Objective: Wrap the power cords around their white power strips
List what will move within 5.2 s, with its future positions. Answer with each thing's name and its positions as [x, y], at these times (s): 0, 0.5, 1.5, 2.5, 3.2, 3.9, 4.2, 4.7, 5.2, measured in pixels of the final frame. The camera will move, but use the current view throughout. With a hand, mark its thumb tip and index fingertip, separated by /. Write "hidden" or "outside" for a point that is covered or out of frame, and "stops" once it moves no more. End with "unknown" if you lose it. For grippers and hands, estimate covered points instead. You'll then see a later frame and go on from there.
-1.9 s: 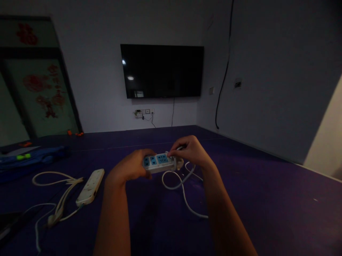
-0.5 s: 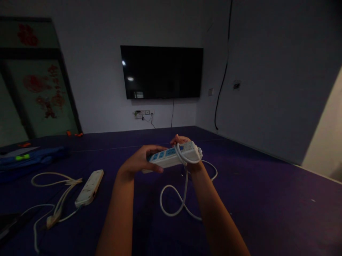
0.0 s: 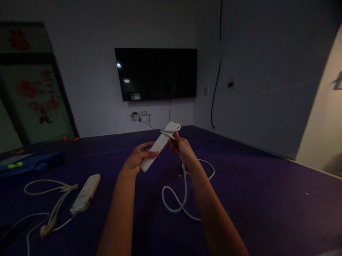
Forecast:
white power strip with blue sockets and cord: [161, 145] [161, 143] [159, 137] [161, 150] [164, 152] [157, 153] [154, 151] [147, 149] [150, 147]
left hand: [160, 156]/[160, 145] [163, 153]/[156, 140] [156, 151]/[151, 134] [162, 150]/[159, 145] [154, 147]/[169, 152] [148, 141]/[164, 150] [146, 139]/[160, 147] [141, 138]/[152, 146] [150, 141]/[152, 152]
right hand: [173, 132]/[172, 144] [176, 129]/[169, 146] [169, 134]/[168, 143] [171, 132]/[174, 143] [170, 134]/[178, 143] [166, 134]/[171, 145] [167, 131]/[163, 146] [159, 144]/[159, 150] [160, 142]/[162, 149]

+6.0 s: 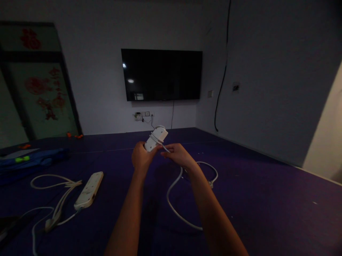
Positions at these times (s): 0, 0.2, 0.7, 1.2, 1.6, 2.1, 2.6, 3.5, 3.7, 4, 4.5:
white power strip with blue sockets and cord: [153, 143] [153, 144] [155, 144] [157, 145] [163, 145] [167, 145] [160, 142] [166, 142] [167, 141] [167, 142] [165, 145]
left hand: [159, 147]/[147, 144] [159, 148]/[146, 144] [159, 147]/[149, 144] [161, 149]/[150, 142] [166, 156]/[158, 144] [166, 155]/[162, 140] [156, 154]/[153, 137] [151, 151]/[160, 139] [152, 150]/[161, 137] [165, 154]/[155, 135] [159, 151]/[162, 149]
right hand: [161, 155]/[159, 153] [159, 157]/[157, 153] [161, 143]/[165, 158] [164, 142]/[164, 156] [170, 140]/[168, 153] [175, 135]/[173, 146] [170, 140]/[171, 152] [173, 134]/[170, 144] stops

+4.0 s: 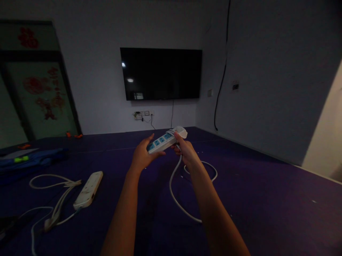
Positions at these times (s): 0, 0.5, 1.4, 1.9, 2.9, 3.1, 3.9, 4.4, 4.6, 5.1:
white power strip with blue sockets and cord: [167, 141] [164, 144] [157, 140] [156, 141] [167, 142] [169, 141] [165, 141] [161, 140] stops
left hand: [164, 154]/[154, 134] [158, 150]/[161, 148] [154, 153]/[150, 139] [150, 150]/[150, 140] [159, 148]/[166, 141] [166, 152]/[167, 141] [163, 149]/[161, 149] [159, 151]/[156, 144] [157, 151]/[153, 141] [152, 150]/[150, 138]
right hand: [174, 132]/[172, 142] [173, 131]/[171, 143] [169, 139]/[167, 147] [168, 137]/[166, 148] [174, 135]/[173, 146] [175, 135]/[176, 145] [173, 132]/[172, 144] [170, 136]/[167, 146] [168, 139]/[165, 148] [170, 137]/[164, 147]

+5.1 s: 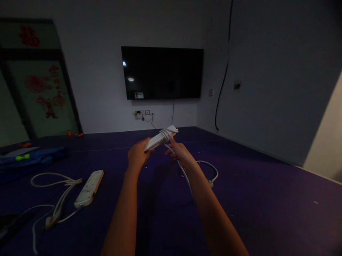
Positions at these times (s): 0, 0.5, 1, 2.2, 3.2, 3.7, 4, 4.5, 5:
white power strip with blue sockets and cord: [160, 139] [165, 140] [166, 140] [159, 138] [165, 140] [166, 141] [167, 139] [164, 139] [162, 138]
left hand: [153, 150]/[150, 138] [154, 149]/[158, 138] [161, 147]/[156, 139] [157, 147]/[151, 137] [159, 147]/[159, 138] [161, 152]/[151, 134] [146, 137]/[159, 143] [151, 144]/[152, 142] [157, 147]/[151, 136]
right hand: [170, 137]/[164, 147] [172, 134]/[167, 145] [174, 133]/[170, 143] [170, 137]/[166, 146] [175, 134]/[167, 148] [175, 134]/[169, 145] [175, 132]/[170, 144] [172, 133]/[167, 144] [175, 134]/[167, 146]

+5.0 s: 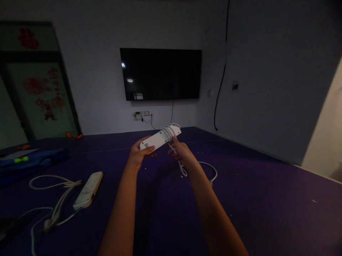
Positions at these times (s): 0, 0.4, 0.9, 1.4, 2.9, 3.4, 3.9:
white power strip with blue sockets and cord: [161, 139] [163, 139] [163, 139] [158, 140] [167, 141] [168, 140] [163, 141]
left hand: [156, 148]/[151, 137] [160, 149]/[154, 136] [160, 149]/[154, 137] [155, 151]/[150, 138] [151, 152]/[156, 136] [147, 139]/[151, 142] [158, 147]/[156, 147]

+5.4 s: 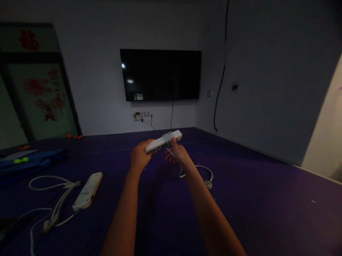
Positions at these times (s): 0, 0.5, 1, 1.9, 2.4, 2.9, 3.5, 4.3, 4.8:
white power strip with blue sockets and cord: [164, 141] [166, 143] [167, 141] [164, 137] [160, 137] [168, 139] [170, 139] [170, 140] [165, 138]
left hand: [155, 152]/[154, 141] [156, 151]/[159, 141] [160, 146]/[154, 141] [157, 142]/[154, 142] [159, 145]/[150, 136] [163, 150]/[158, 136] [164, 153]/[161, 139] [157, 142]/[163, 144] [160, 148]/[159, 145]
right hand: [173, 138]/[165, 153] [172, 136]/[167, 152] [171, 135]/[168, 149] [173, 135]/[165, 152] [174, 134]/[166, 151] [179, 133]/[167, 150] [179, 132]/[165, 145] [181, 131]/[166, 143] [178, 132]/[167, 146]

